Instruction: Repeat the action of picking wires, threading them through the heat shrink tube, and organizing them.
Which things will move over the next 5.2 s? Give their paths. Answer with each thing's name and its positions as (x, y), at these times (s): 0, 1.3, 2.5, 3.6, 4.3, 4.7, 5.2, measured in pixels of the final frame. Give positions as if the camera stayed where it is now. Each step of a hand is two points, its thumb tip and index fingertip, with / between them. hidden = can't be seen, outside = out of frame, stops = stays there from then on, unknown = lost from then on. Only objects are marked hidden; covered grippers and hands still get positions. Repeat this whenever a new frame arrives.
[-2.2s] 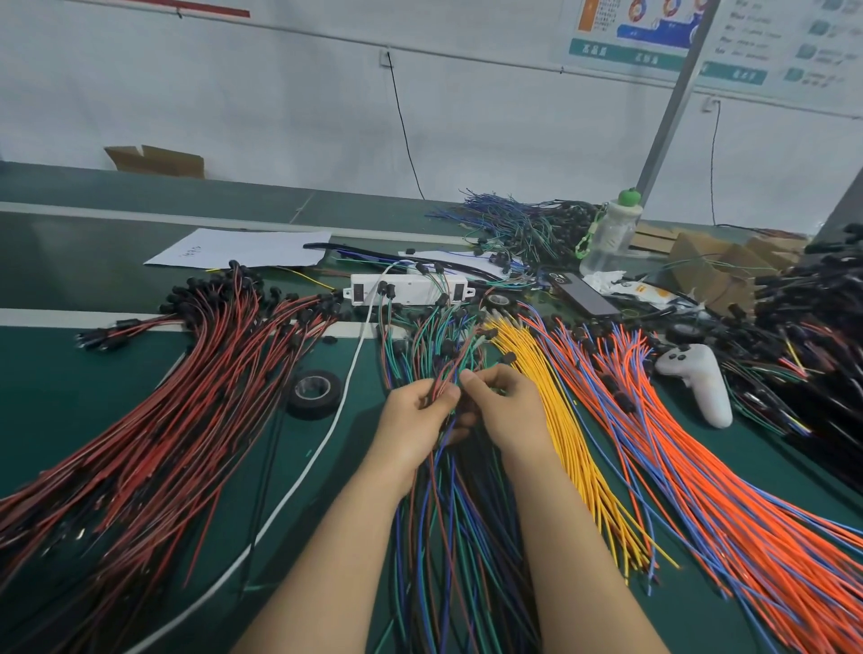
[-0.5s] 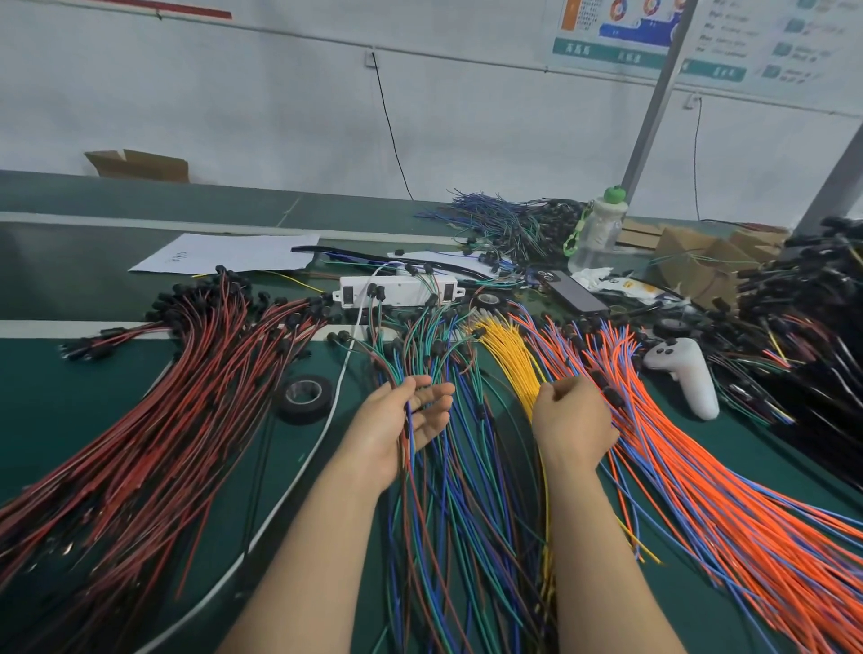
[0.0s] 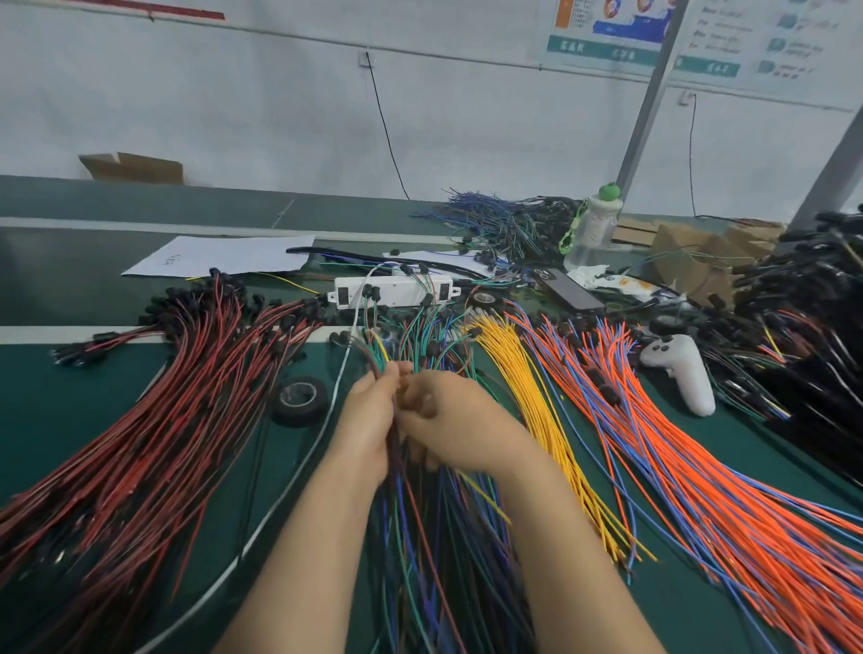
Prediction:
multicolored wire bundle: (401, 472) (395, 472) (359, 454) (571, 285) (570, 314) (605, 296) (584, 271)
left hand: (394, 361)/(413, 367) (396, 383)/(409, 387) (345, 322)/(361, 328) (477, 314)/(488, 354) (424, 325)/(441, 316) (461, 288)/(473, 315) (469, 243)/(476, 257)
right hand: (404, 414)/(404, 425) (485, 365)/(495, 353) (558, 347)/(561, 342) (556, 232)/(545, 261) (509, 278)/(481, 312) (559, 258)/(534, 277) (557, 242)/(538, 244)

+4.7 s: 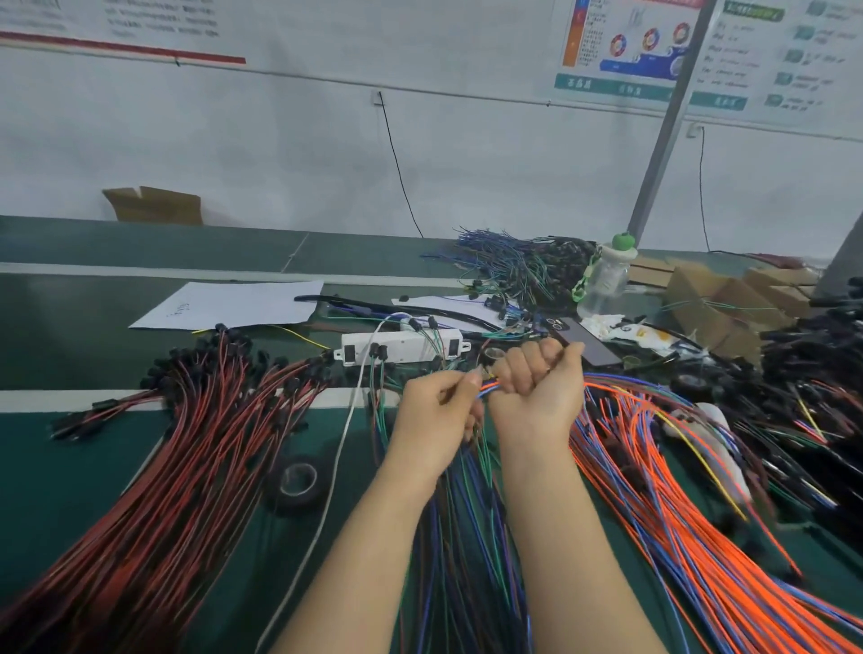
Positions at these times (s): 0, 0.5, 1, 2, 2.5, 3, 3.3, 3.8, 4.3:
multicolored wire bundle: (627, 387) (600, 337) (621, 343) (633, 345) (630, 344) (629, 344) (639, 343) (755, 389) (733, 455)
bunch of black tubes: (401, 310) (401, 310) (401, 310) (422, 306) (421, 317) (426, 300) (430, 183) (319, 142) (413, 449)
left hand: (471, 370)/(484, 402) (479, 302)/(487, 317) (468, 339)/(462, 335) (457, 308)/(458, 305) (437, 327)/(440, 309) (439, 299)/(442, 287) (434, 181)/(446, 152) (304, 102)/(283, 65) (417, 464)/(425, 406)
right hand: (575, 336)/(550, 361) (571, 302)/(552, 307) (589, 312)/(574, 311) (597, 308)/(581, 307) (588, 309)/(576, 309) (587, 310)/(573, 309) (588, 309)/(577, 309) (662, 328)/(645, 342) (616, 415)/(586, 432)

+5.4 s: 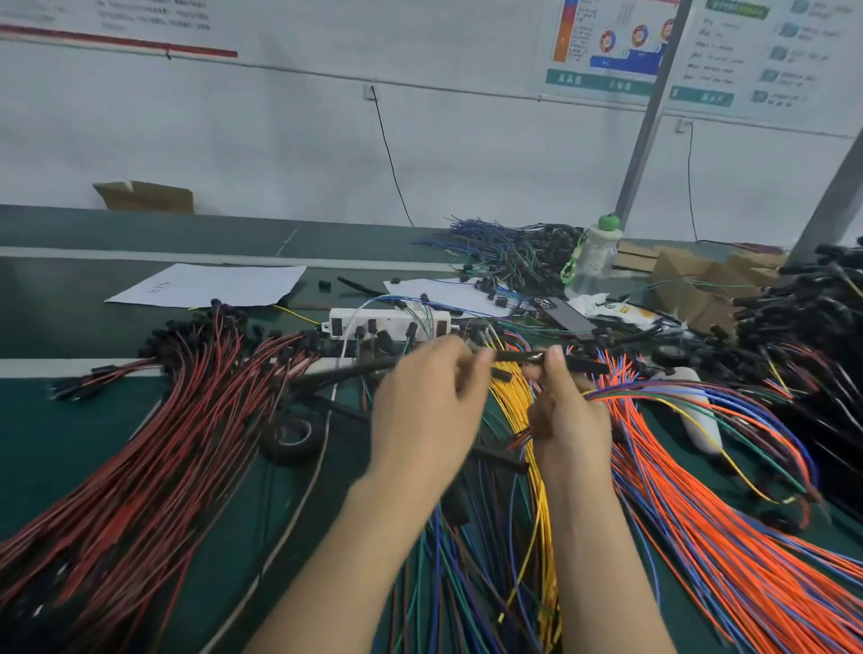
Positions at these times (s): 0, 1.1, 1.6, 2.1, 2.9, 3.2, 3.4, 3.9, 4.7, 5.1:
multicolored wire bundle: (688, 395) (686, 444) (665, 424) (666, 426) (671, 471) (673, 480) (675, 481) (678, 492) (677, 462) (672, 487)
black heat shrink tube: (438, 357) (334, 381) (498, 326) (469, 371) (452, 369) (454, 366) (449, 368) (460, 316) (440, 350) (447, 364)
left hand: (494, 349)/(475, 376) (455, 416)/(459, 416) (506, 403)/(490, 448) (513, 422)/(513, 445) (502, 414)/(517, 421) (502, 427)/(513, 429) (502, 424)/(503, 428) (510, 427)/(521, 431) (500, 422)/(506, 434) (511, 423)/(514, 420)
right hand: (551, 346)/(535, 373) (624, 375)/(601, 390) (592, 359)/(558, 384) (587, 358)/(545, 385) (605, 389)/(588, 400) (611, 395)/(595, 407) (600, 388)/(588, 403) (604, 397)/(591, 411) (586, 375)/(559, 396) (578, 384)/(570, 400)

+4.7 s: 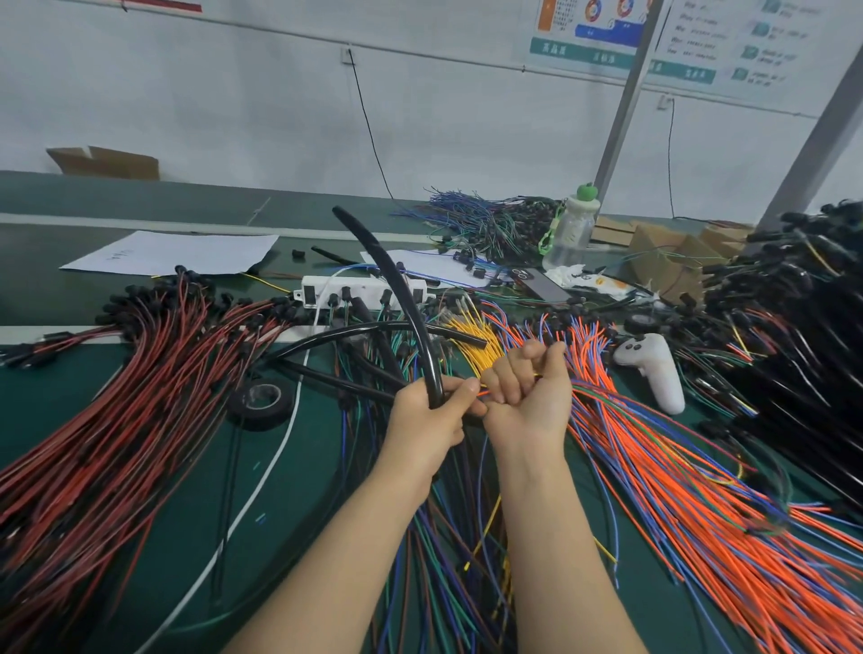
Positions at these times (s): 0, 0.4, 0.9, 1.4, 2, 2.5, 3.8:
multicolored wire bundle: (641, 415) (634, 438) (637, 437) (635, 441) (635, 438) (635, 445) (640, 446)
black heat shrink tube: (411, 310) (418, 323) (412, 322) (413, 328) (393, 296) (460, 258) (365, 331)
left hand: (472, 382)/(477, 393) (481, 381)/(484, 379) (476, 376)/(492, 373) (477, 375)/(480, 373) (473, 370)/(474, 383) (488, 390)/(487, 394) (418, 330)/(441, 330)
right hand: (557, 336)/(530, 355) (550, 345)/(540, 358) (545, 342)/(535, 354) (548, 341)/(538, 354) (554, 344)/(537, 354) (569, 356)/(549, 361) (559, 347)/(550, 355)

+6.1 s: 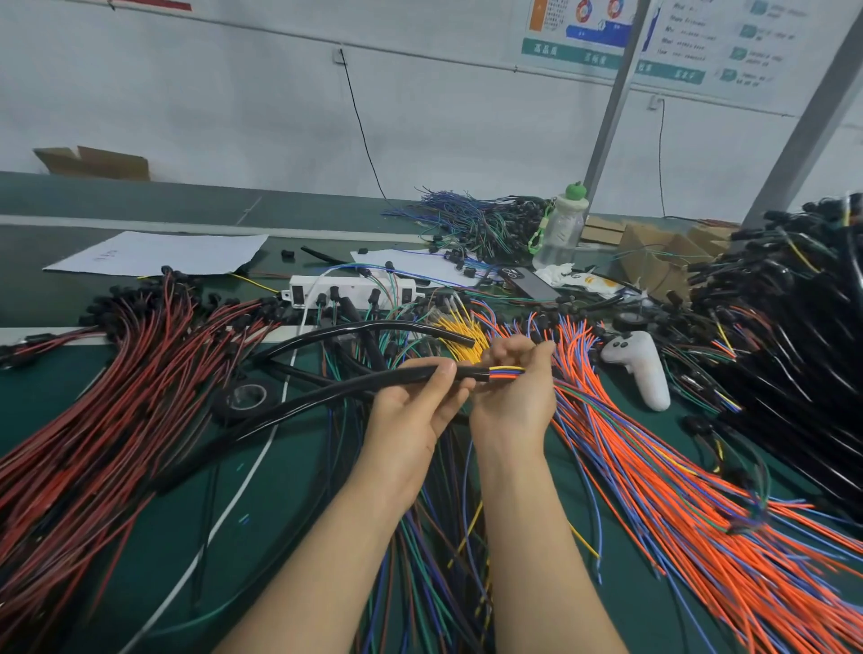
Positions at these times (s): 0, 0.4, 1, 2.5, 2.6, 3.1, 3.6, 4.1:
multicolored wire bundle: hidden (497, 359) (476, 367) (489, 373) (492, 373) (474, 361) (446, 355) (329, 348)
black heat shrink tube: (317, 398) (227, 383) (257, 384) (301, 410) (305, 419) (271, 414) (305, 392) (295, 358)
left hand: (451, 365)/(455, 363) (383, 335)/(391, 331) (411, 351)/(420, 352) (443, 367)/(461, 365) (455, 374)/(470, 366) (437, 353)/(446, 346) (406, 343)/(417, 327) (415, 321)/(437, 334)

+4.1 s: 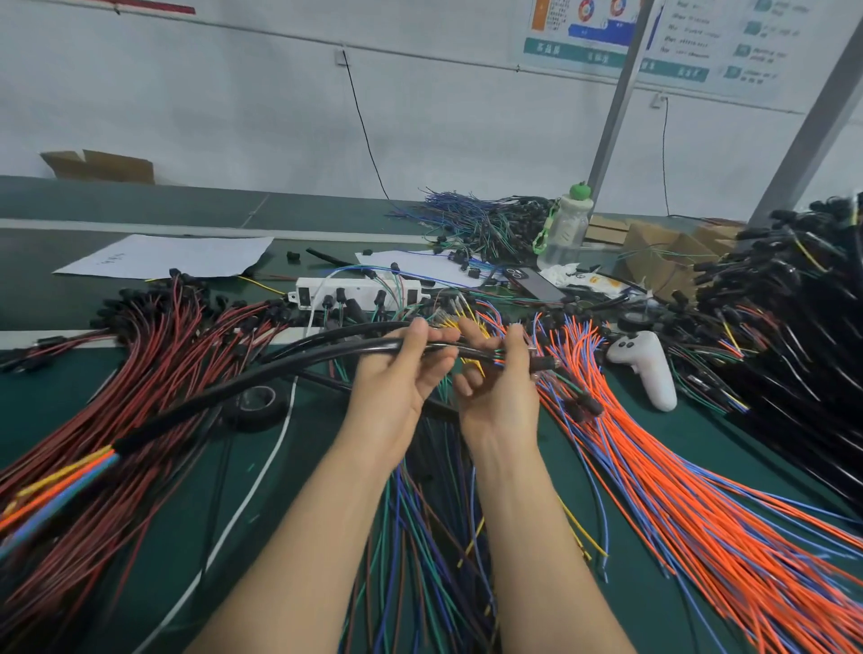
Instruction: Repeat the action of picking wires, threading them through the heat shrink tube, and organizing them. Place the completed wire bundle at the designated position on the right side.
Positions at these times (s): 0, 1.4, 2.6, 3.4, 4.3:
multicolored wire bundle: (337, 351) outside hidden hidden hidden
black heat shrink tube: (303, 360) outside hidden hidden hidden
red and black wire pair: hidden hidden hidden (116, 430) (290, 293)
left hand: (422, 323)/(445, 336) outside (264, 289)/(273, 283) (173, 340)/(172, 332) (230, 21)/outside
right hand: (506, 324)/(488, 345) outside (295, 321)/(286, 326) (244, 357)/(274, 341) (373, 322)/(406, 308)

